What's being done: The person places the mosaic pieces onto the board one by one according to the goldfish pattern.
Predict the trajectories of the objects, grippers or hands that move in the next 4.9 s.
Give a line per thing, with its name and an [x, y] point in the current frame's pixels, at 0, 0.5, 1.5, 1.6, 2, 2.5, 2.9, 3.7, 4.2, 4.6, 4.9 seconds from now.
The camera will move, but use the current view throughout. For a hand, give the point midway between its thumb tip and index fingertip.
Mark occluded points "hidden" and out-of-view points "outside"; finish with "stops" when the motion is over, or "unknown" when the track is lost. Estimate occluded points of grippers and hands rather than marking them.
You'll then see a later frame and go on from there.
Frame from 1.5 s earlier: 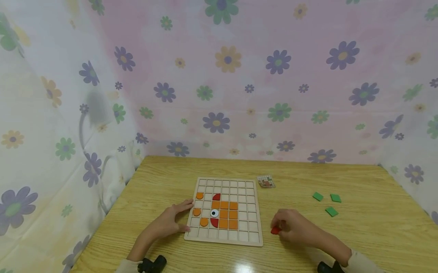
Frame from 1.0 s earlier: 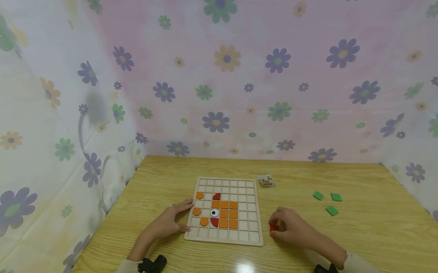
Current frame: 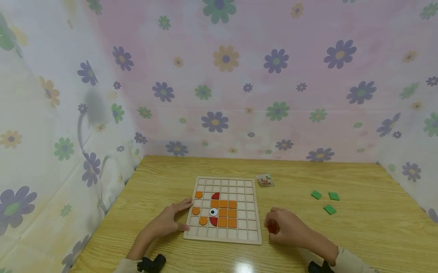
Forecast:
red quarter-circle tile: [272, 227] [268, 225] [242, 222] stops
green square tile: [330, 209] [330, 209] [330, 209] [330, 209] [330, 209] [330, 209] [330, 209] [330, 209] [329, 210] [324, 211] [315, 209]
right hand: [273, 234] [269, 232] [243, 226] [242, 226] [241, 224] [249, 225] [278, 215] [323, 211] [333, 214] [328, 214] [319, 210]

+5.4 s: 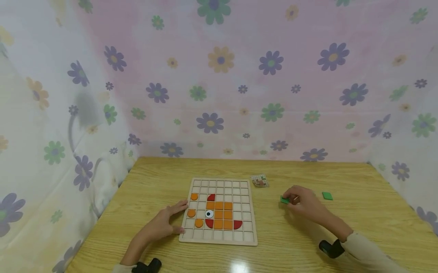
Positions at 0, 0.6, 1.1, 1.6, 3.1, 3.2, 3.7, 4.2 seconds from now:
green square tile: [285, 201] [261, 196] [248, 195] [241, 193] [236, 191] stops
right hand: [289, 203] [266, 197] [254, 197] [246, 194] [267, 197] [272, 197] [294, 199] [312, 200]

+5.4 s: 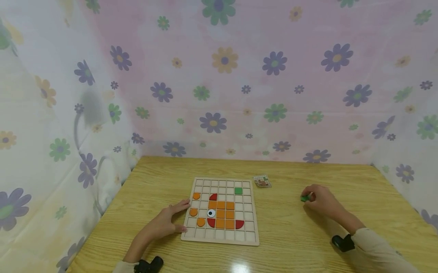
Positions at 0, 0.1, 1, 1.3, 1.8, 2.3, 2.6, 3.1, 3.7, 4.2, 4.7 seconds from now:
green square tile: [305, 198] [303, 198] [277, 199] [267, 199] [258, 199] [248, 198] [241, 198] stops
right hand: [309, 201] [308, 201] [281, 200] [272, 201] [262, 200] [252, 200] [245, 200] [243, 200] [252, 204] [277, 204] [303, 200]

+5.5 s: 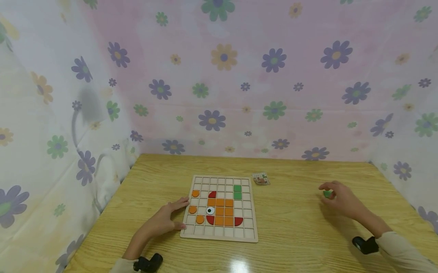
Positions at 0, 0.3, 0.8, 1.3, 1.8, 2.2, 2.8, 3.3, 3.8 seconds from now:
green square tile: [328, 194] [329, 194] [326, 196] [315, 199] [298, 199] [280, 199] [251, 196] [245, 196] [245, 197]
right hand: [324, 196] [329, 197] [328, 198] [319, 202] [301, 200] [283, 200] [256, 198] [249, 198] [272, 206]

